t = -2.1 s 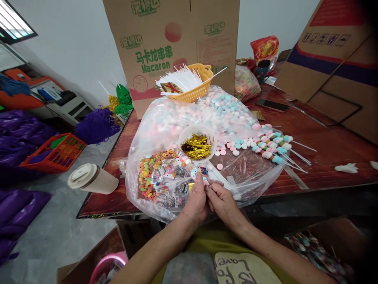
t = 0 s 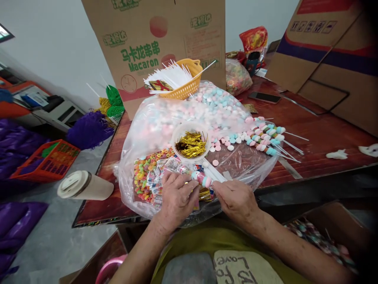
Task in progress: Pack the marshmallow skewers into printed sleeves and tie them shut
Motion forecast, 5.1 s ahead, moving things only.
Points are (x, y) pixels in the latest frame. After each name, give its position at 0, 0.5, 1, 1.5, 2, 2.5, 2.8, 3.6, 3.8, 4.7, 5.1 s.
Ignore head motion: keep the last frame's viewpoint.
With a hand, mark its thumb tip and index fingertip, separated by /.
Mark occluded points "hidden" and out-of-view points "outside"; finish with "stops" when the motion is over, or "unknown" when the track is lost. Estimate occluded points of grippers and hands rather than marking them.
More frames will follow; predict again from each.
marshmallow skewer in printed sleeve: (197, 176) (196, 173) (194, 178) (193, 175) (196, 175) (198, 189) (198, 191) (200, 195) (200, 194) (206, 193) (209, 181)
left hand: (198, 188)/(201, 186) (196, 185)/(200, 182) (196, 190)/(201, 195) (194, 189)/(197, 193) (201, 198)/(203, 203) (199, 196)/(194, 192) (198, 195)/(194, 191) (209, 217)/(207, 208) (207, 219)/(201, 212) (216, 217)/(206, 206) (203, 184)/(202, 177)
right hand: (217, 188)/(213, 190) (211, 189)/(207, 193) (210, 192)/(206, 197) (208, 190)/(202, 191) (208, 189)/(203, 185) (222, 194)/(206, 189) (220, 196)/(205, 193) (212, 196)/(209, 195) (219, 198)/(211, 191) (220, 195)/(224, 203) (221, 183)/(227, 194)

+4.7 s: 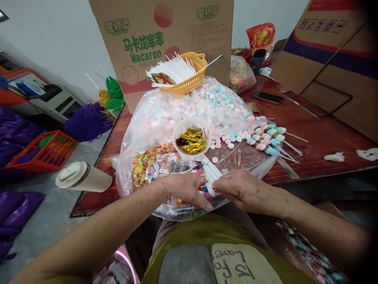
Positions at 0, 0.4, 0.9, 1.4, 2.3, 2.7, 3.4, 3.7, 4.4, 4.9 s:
marshmallow skewer in printed sleeve: (204, 189) (208, 177) (206, 190) (199, 185) (184, 171) (189, 174) (187, 176) (186, 177) (189, 175) (190, 172)
left hand: (213, 211)/(205, 200) (202, 179)/(201, 172) (211, 201)/(208, 192) (197, 196)/(197, 191) (174, 145)/(177, 148) (182, 154)/(190, 165) (174, 142)/(177, 143) (174, 149)/(181, 156) (175, 151)/(183, 157) (156, 147)/(173, 146)
right hand: (219, 190)/(222, 198) (220, 179)/(225, 189) (211, 190)/(215, 195) (211, 186)/(213, 190) (194, 182)/(193, 187) (191, 180)/(199, 191) (199, 190)/(200, 197) (194, 189)/(195, 198) (192, 182)/(199, 194) (203, 193)/(203, 194)

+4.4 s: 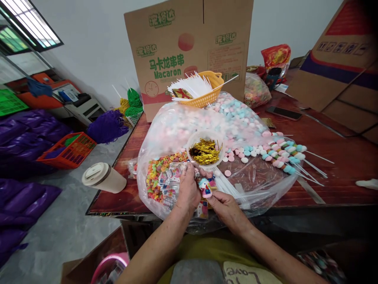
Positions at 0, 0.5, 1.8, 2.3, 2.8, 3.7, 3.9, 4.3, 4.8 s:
marshmallow skewer in printed sleeve: (204, 185) (205, 183) (206, 168) (207, 169) (207, 168) (201, 177) (202, 177) (196, 181) (204, 191)
left hand: (191, 160)/(198, 168) (174, 155)/(190, 156) (204, 181)/(202, 178) (202, 183)/(208, 183) (203, 183)/(208, 181) (204, 192)/(207, 197) (204, 191)/(207, 198) (208, 193)/(209, 200) (205, 204)/(198, 193)
right hand: (206, 193)/(213, 207) (216, 206)/(217, 208) (216, 192)/(214, 199) (214, 195)/(211, 203) (214, 194)/(210, 203) (216, 191)/(212, 184) (217, 196)/(207, 185) (215, 195)/(206, 184) (228, 199)/(221, 198)

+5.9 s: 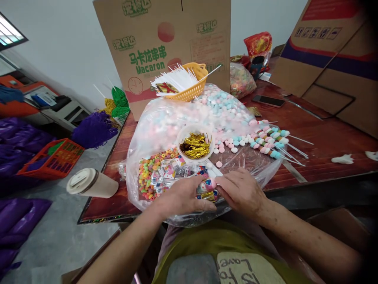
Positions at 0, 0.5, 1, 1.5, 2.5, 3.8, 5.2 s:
marshmallow skewer in printed sleeve: (204, 185) (207, 188) (207, 189) (206, 191) hidden (196, 187) (193, 192)
left hand: (212, 201)/(208, 185) (211, 195)/(209, 190) (209, 198)/(208, 193) (215, 202)/(216, 196) (218, 200)/(216, 198) (197, 182)/(199, 185) (195, 188)/(198, 190)
right hand: (217, 186)/(218, 187) (214, 188)/(219, 195) (212, 191)/(216, 194) (230, 199)/(213, 199) (207, 187)/(213, 193) (211, 174)/(219, 178) (209, 182)/(218, 188)

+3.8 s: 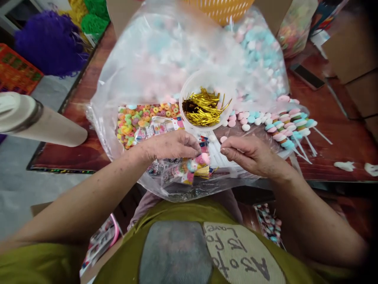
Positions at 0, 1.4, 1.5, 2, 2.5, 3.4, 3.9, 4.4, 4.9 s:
marshmallow skewer in printed sleeve: (194, 163) (191, 169) (189, 170) (195, 158) (204, 149) (206, 147) (208, 141) (205, 143) (198, 134)
left hand: (198, 157)/(199, 160) (197, 167)/(199, 168) (196, 168)/(197, 168) (190, 153)/(193, 155) (194, 148)/(197, 150) (200, 144)/(204, 147) (200, 140)/(206, 144) (199, 140)/(202, 143) (216, 149)/(215, 151)
right hand: (223, 153)/(232, 161) (221, 164)/(228, 173) (220, 164)/(227, 173) (220, 152)/(219, 131) (226, 138)/(224, 145) (236, 128)/(236, 143) (252, 121)/(244, 116) (235, 130)/(233, 144) (213, 162)/(212, 168)

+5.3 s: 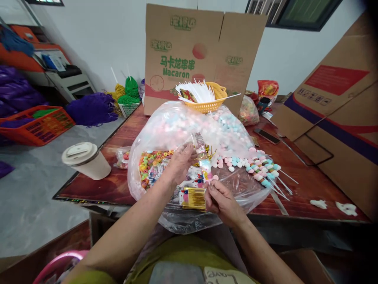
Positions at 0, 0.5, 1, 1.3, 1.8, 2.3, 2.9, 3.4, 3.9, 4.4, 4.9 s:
marshmallow skewer in printed sleeve: (204, 164) (193, 173) (195, 165) (194, 169) (194, 180) (194, 179) (203, 161) (207, 162) (209, 159) (204, 162) (203, 161)
left hand: (192, 142)/(196, 146) (198, 146)/(200, 151) (201, 157)/(199, 157) (194, 144)/(193, 146) (193, 152)/(198, 162) (185, 149)/(198, 160) (210, 176)/(205, 171) (206, 180)/(207, 176) (202, 174)/(206, 172) (200, 176)/(203, 176) (201, 177)/(203, 179)
right hand: (209, 185)/(206, 190) (199, 189)/(196, 196) (201, 180)/(200, 187) (200, 182)/(203, 194) (199, 191)/(203, 206) (206, 202)/(200, 208) (213, 182)/(211, 191) (213, 182)/(210, 189) (211, 180)/(206, 187) (208, 180)/(206, 186) (211, 176)/(205, 181)

